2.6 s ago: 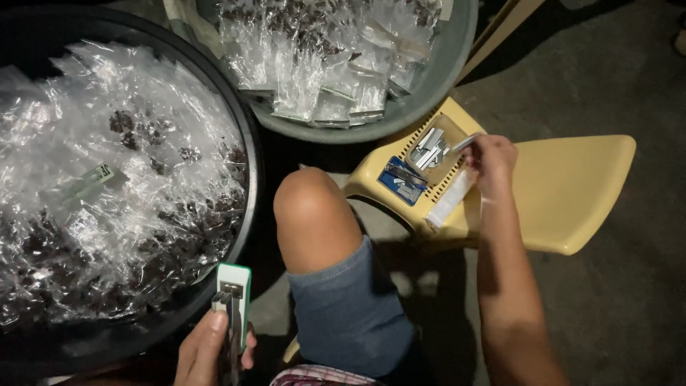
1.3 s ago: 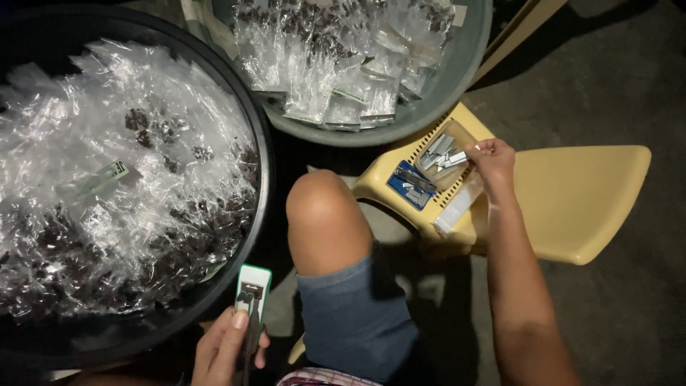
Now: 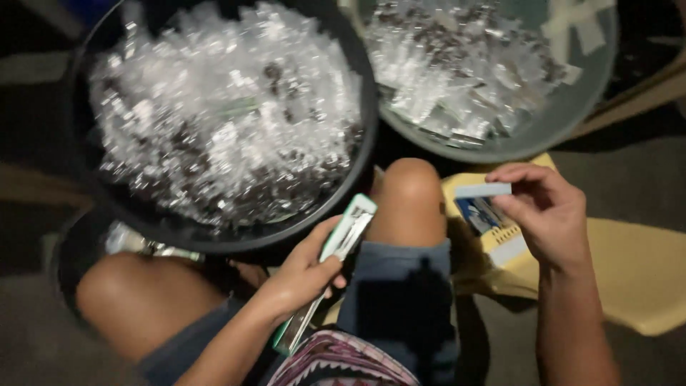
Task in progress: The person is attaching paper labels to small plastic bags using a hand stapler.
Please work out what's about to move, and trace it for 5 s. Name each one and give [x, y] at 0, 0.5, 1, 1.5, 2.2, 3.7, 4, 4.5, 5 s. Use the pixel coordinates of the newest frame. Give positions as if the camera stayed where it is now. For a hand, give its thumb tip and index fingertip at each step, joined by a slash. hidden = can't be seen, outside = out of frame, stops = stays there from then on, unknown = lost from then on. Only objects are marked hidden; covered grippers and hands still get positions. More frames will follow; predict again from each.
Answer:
green and white stapler: [330, 263] [336, 277] [344, 282] [337, 285] [337, 283] [334, 216] [334, 212] [338, 211] [342, 216]
strip of staples: [483, 191] [373, 236] [373, 236] [370, 242] [371, 238] [350, 207] stops
left hand: [340, 259]/[345, 219] [351, 275]/[360, 225] [360, 262]/[379, 232] [356, 268]/[374, 231] [354, 269]/[375, 232] [329, 255]/[323, 193] [331, 250]/[322, 187] [338, 246]/[329, 187] [340, 241]/[331, 192]
right hand: [495, 199]/[506, 184] [389, 235]/[378, 220] [391, 233]/[379, 220] [387, 239]/[374, 227] [388, 237]/[373, 223] [359, 199]/[365, 189] [353, 200]/[363, 189] [353, 196]/[364, 178] [359, 195]/[364, 176]

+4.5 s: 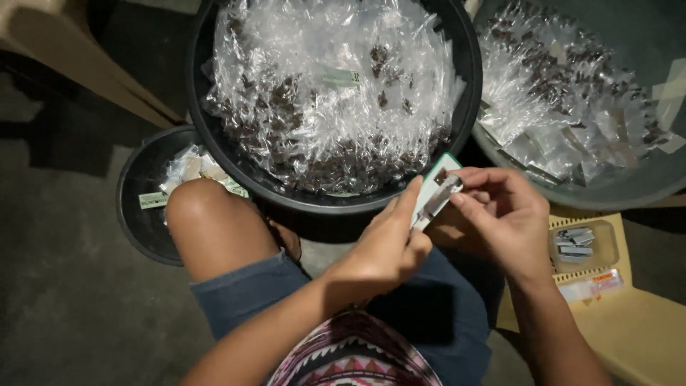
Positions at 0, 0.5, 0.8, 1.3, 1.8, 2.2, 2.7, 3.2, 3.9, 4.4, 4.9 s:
green and white stapler: [426, 204] [421, 211] [421, 209] [417, 211] [416, 213] [419, 213] [405, 212] [382, 204] [395, 200] [434, 231] [455, 40]
strip of staples: [441, 197] [435, 201] [435, 202] [432, 200] [430, 208] [427, 207] [420, 193] [391, 185] [408, 177] hidden hidden
left hand: [419, 237]/[420, 179] [416, 233]/[414, 185] [415, 232]/[414, 185] [414, 231]/[411, 186] [416, 232]/[413, 190] [419, 227]/[436, 182] [411, 214]/[408, 180] [385, 199]/[387, 193] [399, 199]/[406, 185] [401, 233]/[431, 220] [324, 74]/[301, 73]
right hand: [447, 194]/[463, 181] [445, 195]/[456, 179] [446, 194]/[452, 184] [451, 179]/[450, 173] [438, 193]/[446, 182] [442, 186]/[447, 186] [554, 189]/[568, 185] [586, 257]/[589, 255] [547, 199]/[554, 188] [434, 198]/[427, 186] outside/[467, 4]

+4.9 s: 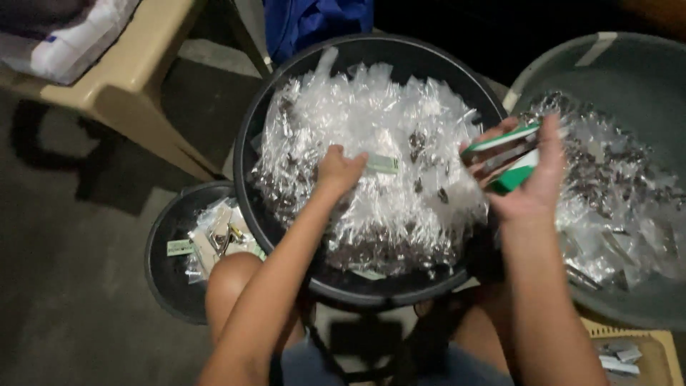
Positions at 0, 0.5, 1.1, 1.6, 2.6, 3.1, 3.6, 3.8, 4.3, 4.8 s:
green and white stapler: [504, 155] [457, 156] [452, 135] [458, 134] [449, 132] [499, 131] [610, 134] [607, 133] [511, 135] [499, 137]
green paper label with clear bags: [377, 163] [409, 150] [398, 129] [402, 128] [417, 167] [441, 129] [553, 101] [553, 103] [442, 132] [446, 131]
small clear bag with dark contents: hidden hidden hidden hidden hidden hidden hidden [382, 151] [414, 79] [447, 94]
left hand: [365, 156]/[342, 149] [388, 159]/[381, 139] [380, 133]/[372, 97] [382, 136]/[386, 115] [412, 176]/[408, 165] [413, 143]/[413, 124] [383, 169]/[374, 175] [387, 150]/[380, 176] [409, 82]/[395, 95] [437, 102]/[421, 118]
right hand: [553, 115]/[517, 124] [422, 161]/[440, 155] [409, 143]/[432, 123] [412, 139]/[438, 122] [436, 102]/[440, 127] [457, 138]/[484, 123] [571, 121]/[641, 122] [563, 118]/[605, 117] [463, 145]/[482, 132] [454, 141]/[479, 126]

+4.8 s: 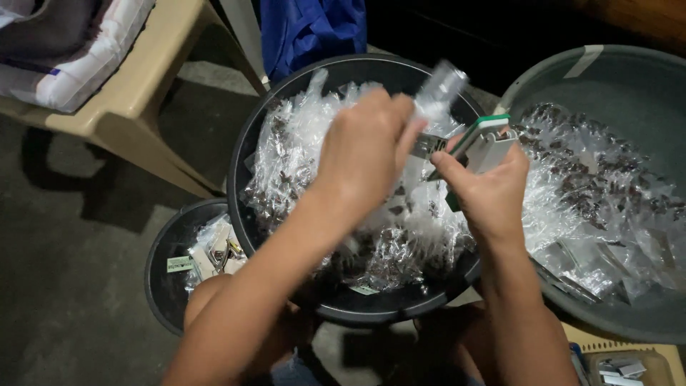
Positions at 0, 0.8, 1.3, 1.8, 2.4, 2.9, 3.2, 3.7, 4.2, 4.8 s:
green and white stapler: [477, 152] [510, 153] [546, 139] [497, 139] [467, 149] [467, 154] [460, 157] [470, 156] [463, 159] [466, 176]
green paper label with clear bags: [429, 146] [441, 158] [419, 157] [440, 181] [435, 184] [433, 192] [426, 187] [434, 187] [429, 191] [412, 164]
small clear bag with dark contents: [423, 113] [428, 190] [427, 196] [436, 222] [436, 223] [440, 230] [432, 227] [438, 230] [435, 235] [411, 207]
left hand: [414, 120]/[399, 136] [436, 193]/[442, 165] [419, 167]/[421, 152] [439, 191]/[433, 177] [430, 197]/[424, 184] [438, 205]/[438, 192] [426, 201]/[422, 191] [438, 204]/[432, 180] [446, 210]/[431, 194] [406, 171]/[402, 167]
right hand: [434, 156]/[458, 142] [452, 164]/[479, 142] [535, 115]/[546, 104] [493, 113]/[481, 137] [455, 125]/[459, 158] [450, 133]/[459, 160] [448, 130]/[449, 154] [470, 131]/[462, 159] [452, 135]/[456, 158] [427, 184]/[443, 175]

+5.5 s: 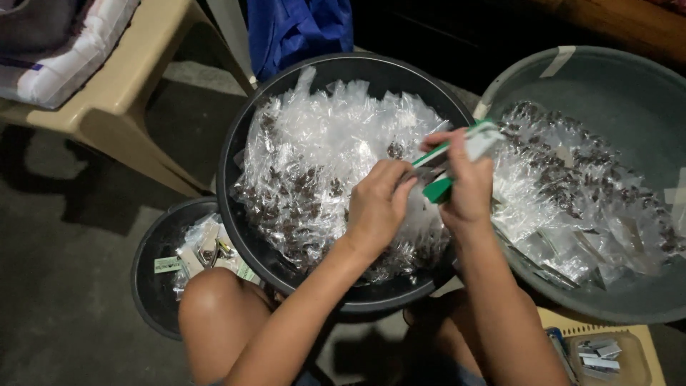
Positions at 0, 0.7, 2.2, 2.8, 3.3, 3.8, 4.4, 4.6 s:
green and white stapler: [456, 155] [449, 155] [441, 167] [451, 166] [504, 168] hidden hidden hidden
green paper label with clear bags: [413, 175] [416, 187] [390, 167] [393, 182] [455, 190] hidden hidden hidden
small clear bag with dark contents: [423, 223] [426, 230] [391, 206] [398, 219] [434, 232] hidden hidden hidden
left hand: [414, 180]/[414, 173] [419, 194]/[419, 182] [385, 183]/[374, 157] [393, 196]/[400, 166] [425, 279]/[416, 262] [383, 264]/[388, 247] [192, 229]/[184, 215] [184, 275]/[179, 263]
right hand: [461, 128]/[435, 137] [444, 129]/[440, 153] [415, 180]/[427, 170] [415, 180]/[434, 169] [472, 204]/[485, 177] outside unknown

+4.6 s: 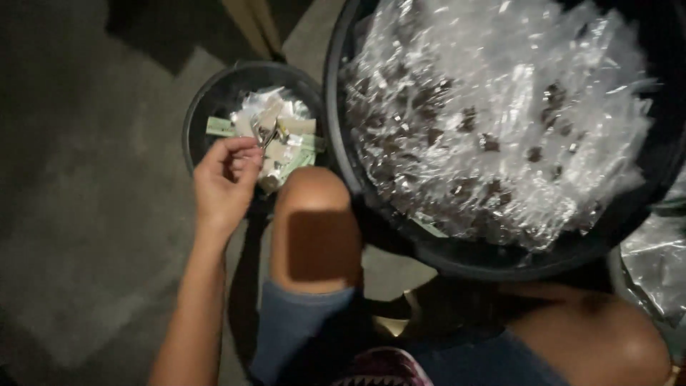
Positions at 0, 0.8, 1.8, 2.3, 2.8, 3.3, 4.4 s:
green and white stapler: hidden [445, 223] [602, 164] outside outside outside outside
green paper label with clear bag: [428, 226] hidden [511, 165] [600, 125] [613, 115] [640, 78] [588, 170]
small clear bag with dark contents: hidden hidden hidden hidden [494, 7] [627, 111] [581, 223]
left hand: [257, 159]/[254, 143] [236, 144]/[232, 125] [496, 184]/[519, 160] [566, 60]/[599, 45] [509, 4]/[490, 19] [645, 48]/[639, 35] [646, 327]/outside
right hand: [618, 264]/[617, 219] [455, 243]/[435, 224] [532, 172]/[588, 150] [631, 146]/[678, 133] [650, 135]/[681, 129] [654, 111]/outside [654, 220]/outside

